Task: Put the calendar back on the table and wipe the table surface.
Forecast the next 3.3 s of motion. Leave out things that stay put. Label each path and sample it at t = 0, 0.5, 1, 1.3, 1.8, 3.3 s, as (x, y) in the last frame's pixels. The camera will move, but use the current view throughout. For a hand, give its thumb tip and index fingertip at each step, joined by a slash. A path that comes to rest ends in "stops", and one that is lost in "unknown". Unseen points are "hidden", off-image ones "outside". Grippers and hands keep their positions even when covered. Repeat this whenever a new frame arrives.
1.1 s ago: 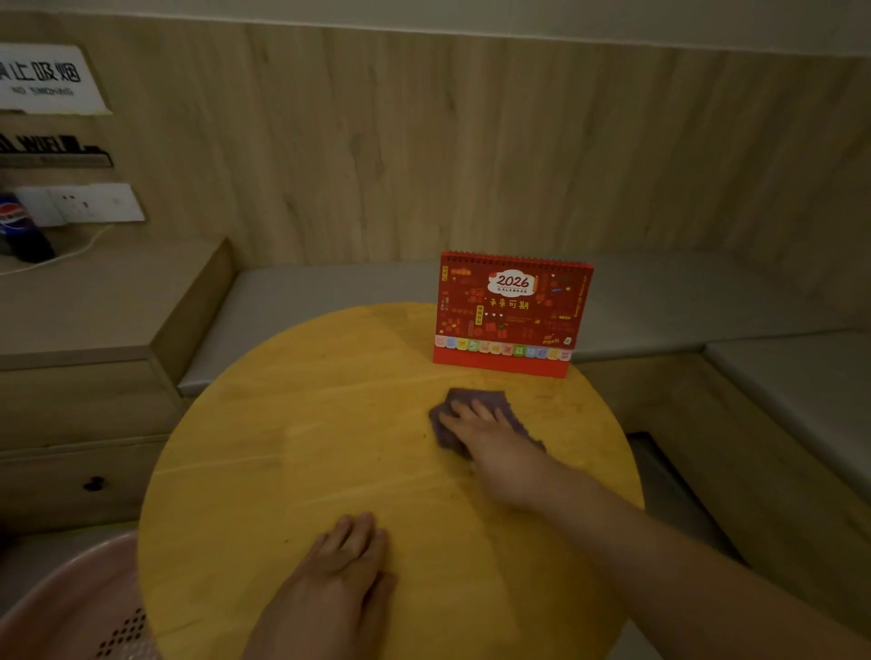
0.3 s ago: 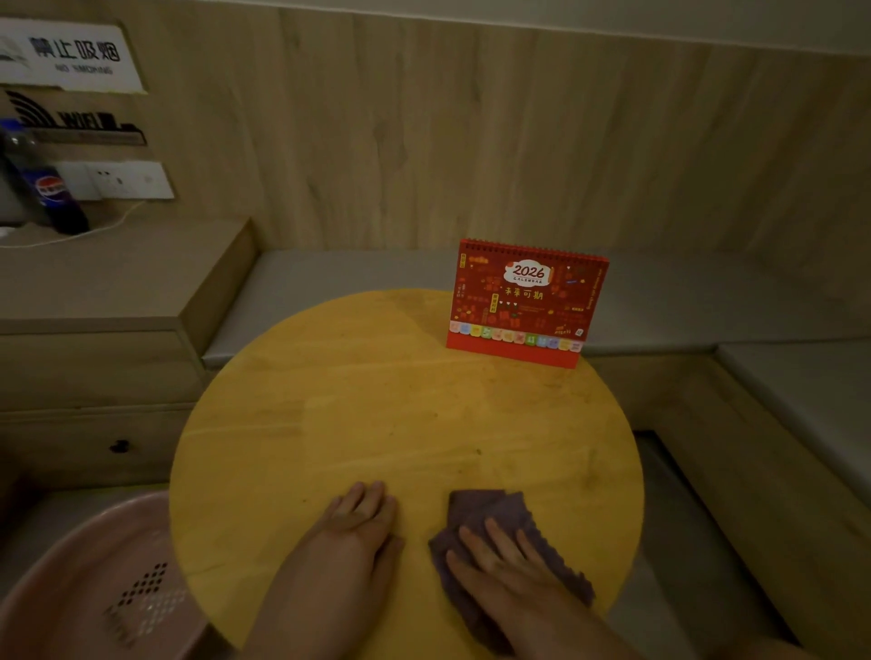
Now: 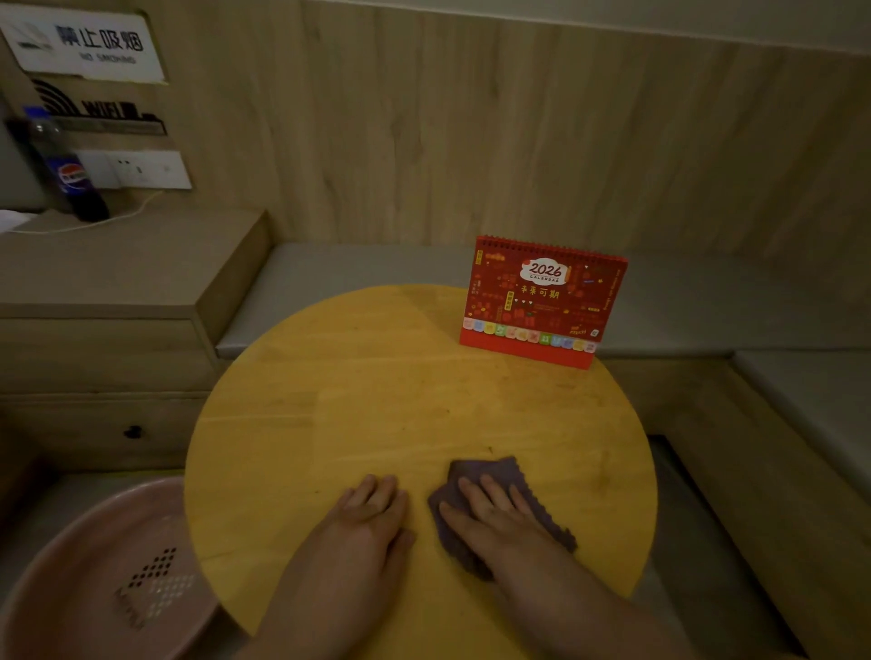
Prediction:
purple cleaning cloth: (495, 514) (410, 365) (440, 518) (447, 592) (334, 423) (298, 392)
left hand: (414, 523)/(412, 472) (412, 519)/(410, 469) (351, 560)/(290, 451) (345, 597)/(279, 471) (344, 589)/(282, 470) (274, 389)/(267, 368)
right hand: (466, 553)/(432, 490) (394, 385)/(373, 354) (415, 574)/(386, 489) (411, 632)/(380, 562) (323, 449)/(291, 414) (329, 385)/(326, 375)

